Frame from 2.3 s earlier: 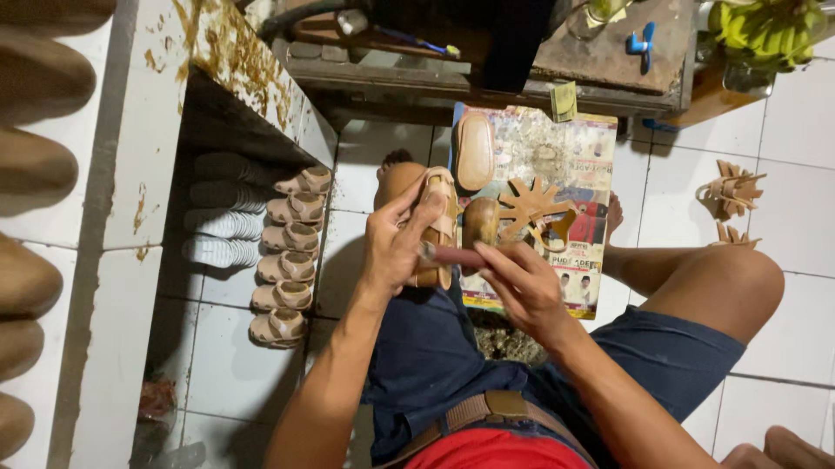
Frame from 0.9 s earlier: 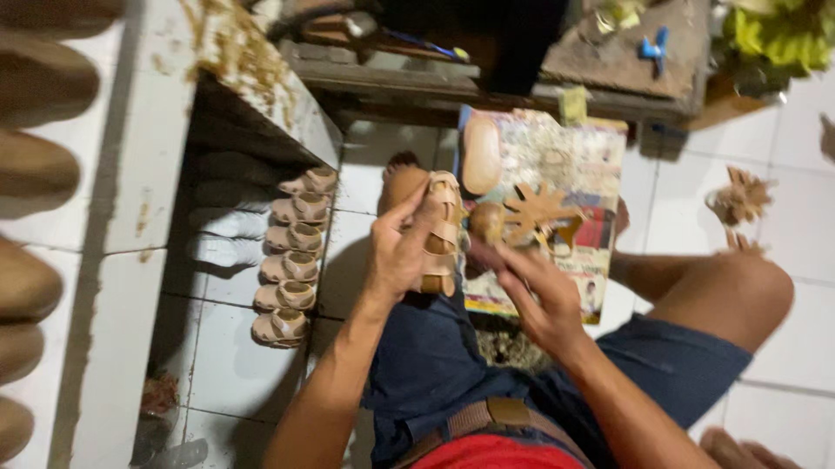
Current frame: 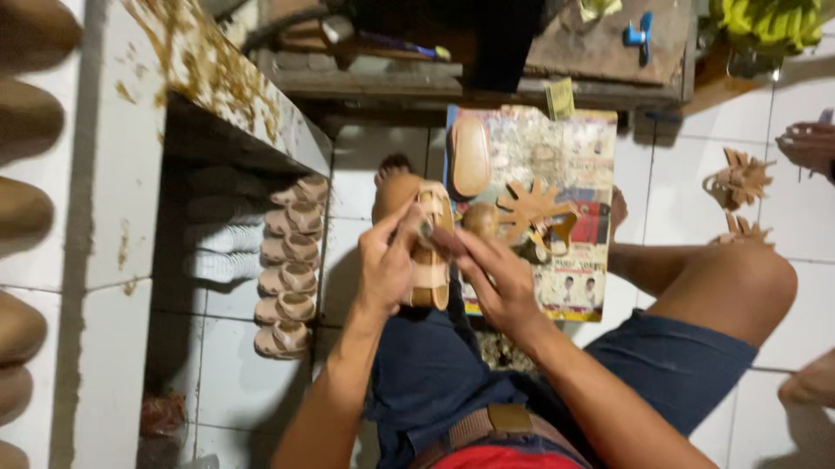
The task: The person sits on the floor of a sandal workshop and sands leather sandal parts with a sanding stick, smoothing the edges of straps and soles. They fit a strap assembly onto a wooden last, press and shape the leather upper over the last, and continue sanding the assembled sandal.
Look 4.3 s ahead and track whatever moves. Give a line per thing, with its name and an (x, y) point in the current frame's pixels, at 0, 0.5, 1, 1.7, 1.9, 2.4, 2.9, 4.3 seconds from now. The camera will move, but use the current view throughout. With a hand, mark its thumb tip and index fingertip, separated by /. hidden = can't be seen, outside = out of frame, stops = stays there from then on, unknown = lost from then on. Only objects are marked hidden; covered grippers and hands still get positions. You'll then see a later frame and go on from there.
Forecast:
beige strapped sandal on wooden last: (431, 248) (423, 248) (418, 247) (424, 255) (425, 253) (425, 255) (425, 223) (428, 236)
reddish-brown tubular sanding stick: (449, 241) (464, 254) (522, 223) (451, 241) (468, 242) (464, 258) (428, 245) (481, 232)
left hand: (414, 217)/(424, 201) (403, 212)/(429, 213) (433, 266)/(414, 201) (443, 275)/(449, 211) (442, 275)/(448, 214) (444, 277)/(450, 212) (450, 270)/(448, 185) (456, 270)/(451, 191)
right hand: (467, 265)/(467, 235) (470, 265)/(473, 231) (525, 252)/(524, 224) (481, 260)/(474, 230) (484, 258)/(478, 228) (481, 270)/(477, 237) (467, 258)/(464, 223) (491, 255)/(487, 224)

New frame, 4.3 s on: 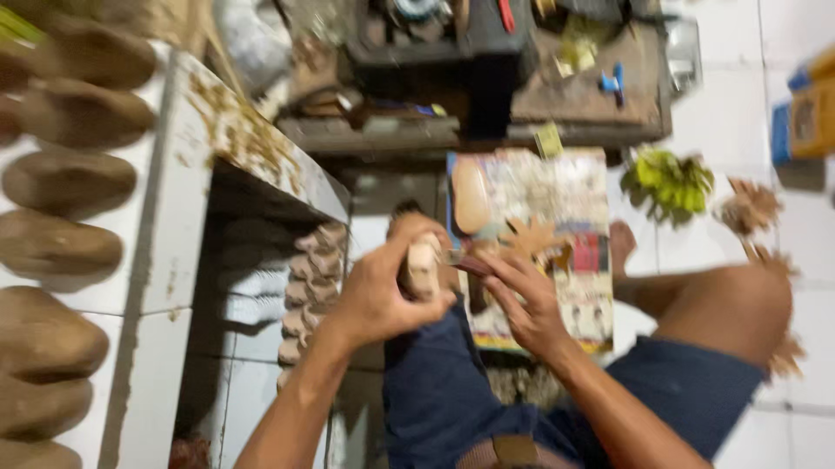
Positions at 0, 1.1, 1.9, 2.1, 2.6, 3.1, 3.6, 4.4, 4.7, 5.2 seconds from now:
beige strapped sandal on wooden last: (424, 268) (447, 286) (440, 273) (515, 313) (444, 300) (453, 298) (444, 297) (434, 282) (423, 276) (428, 277)
reddish-brown tubular sanding stick: (474, 264) (487, 275) (482, 281) (497, 237) (510, 282) (489, 344) (505, 323) (554, 298) (455, 310) (455, 311)
left hand: (451, 298)/(442, 228) (457, 304)/(455, 243) (461, 297)/(454, 233) (524, 349)/(519, 269) (427, 270)/(449, 261) (431, 272)/(455, 264) (429, 273)/(450, 261) (406, 270)/(422, 243) (409, 250)/(387, 227) (411, 253)/(391, 229)
right hand: (485, 286)/(478, 257) (495, 294)/(491, 261) (492, 294)/(489, 269) (515, 281)/(504, 262) (516, 305)/(514, 271) (513, 343)/(508, 315) (521, 338)/(517, 308) (560, 318)/(558, 287) (476, 323)/(467, 294) (478, 320)/(469, 293)

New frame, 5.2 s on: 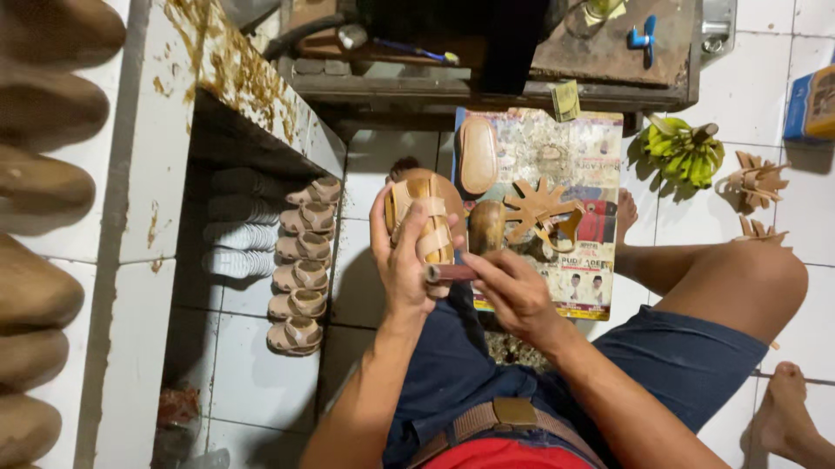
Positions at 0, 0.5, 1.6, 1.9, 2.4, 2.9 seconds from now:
reddish-brown tubular sanding stick: (457, 272) (482, 259) (453, 247) (478, 238) (454, 225) (487, 216)
left hand: (415, 208)/(393, 181) (415, 210)/(392, 182) (417, 213)/(413, 185) (419, 214)/(412, 184) (421, 219)/(412, 189) (415, 227)/(408, 199)
right hand: (481, 282)/(474, 254) (486, 276)/(479, 247) (481, 258)/(472, 230) (491, 250)/(482, 221) (476, 241)/(469, 213) (490, 242)/(481, 215)

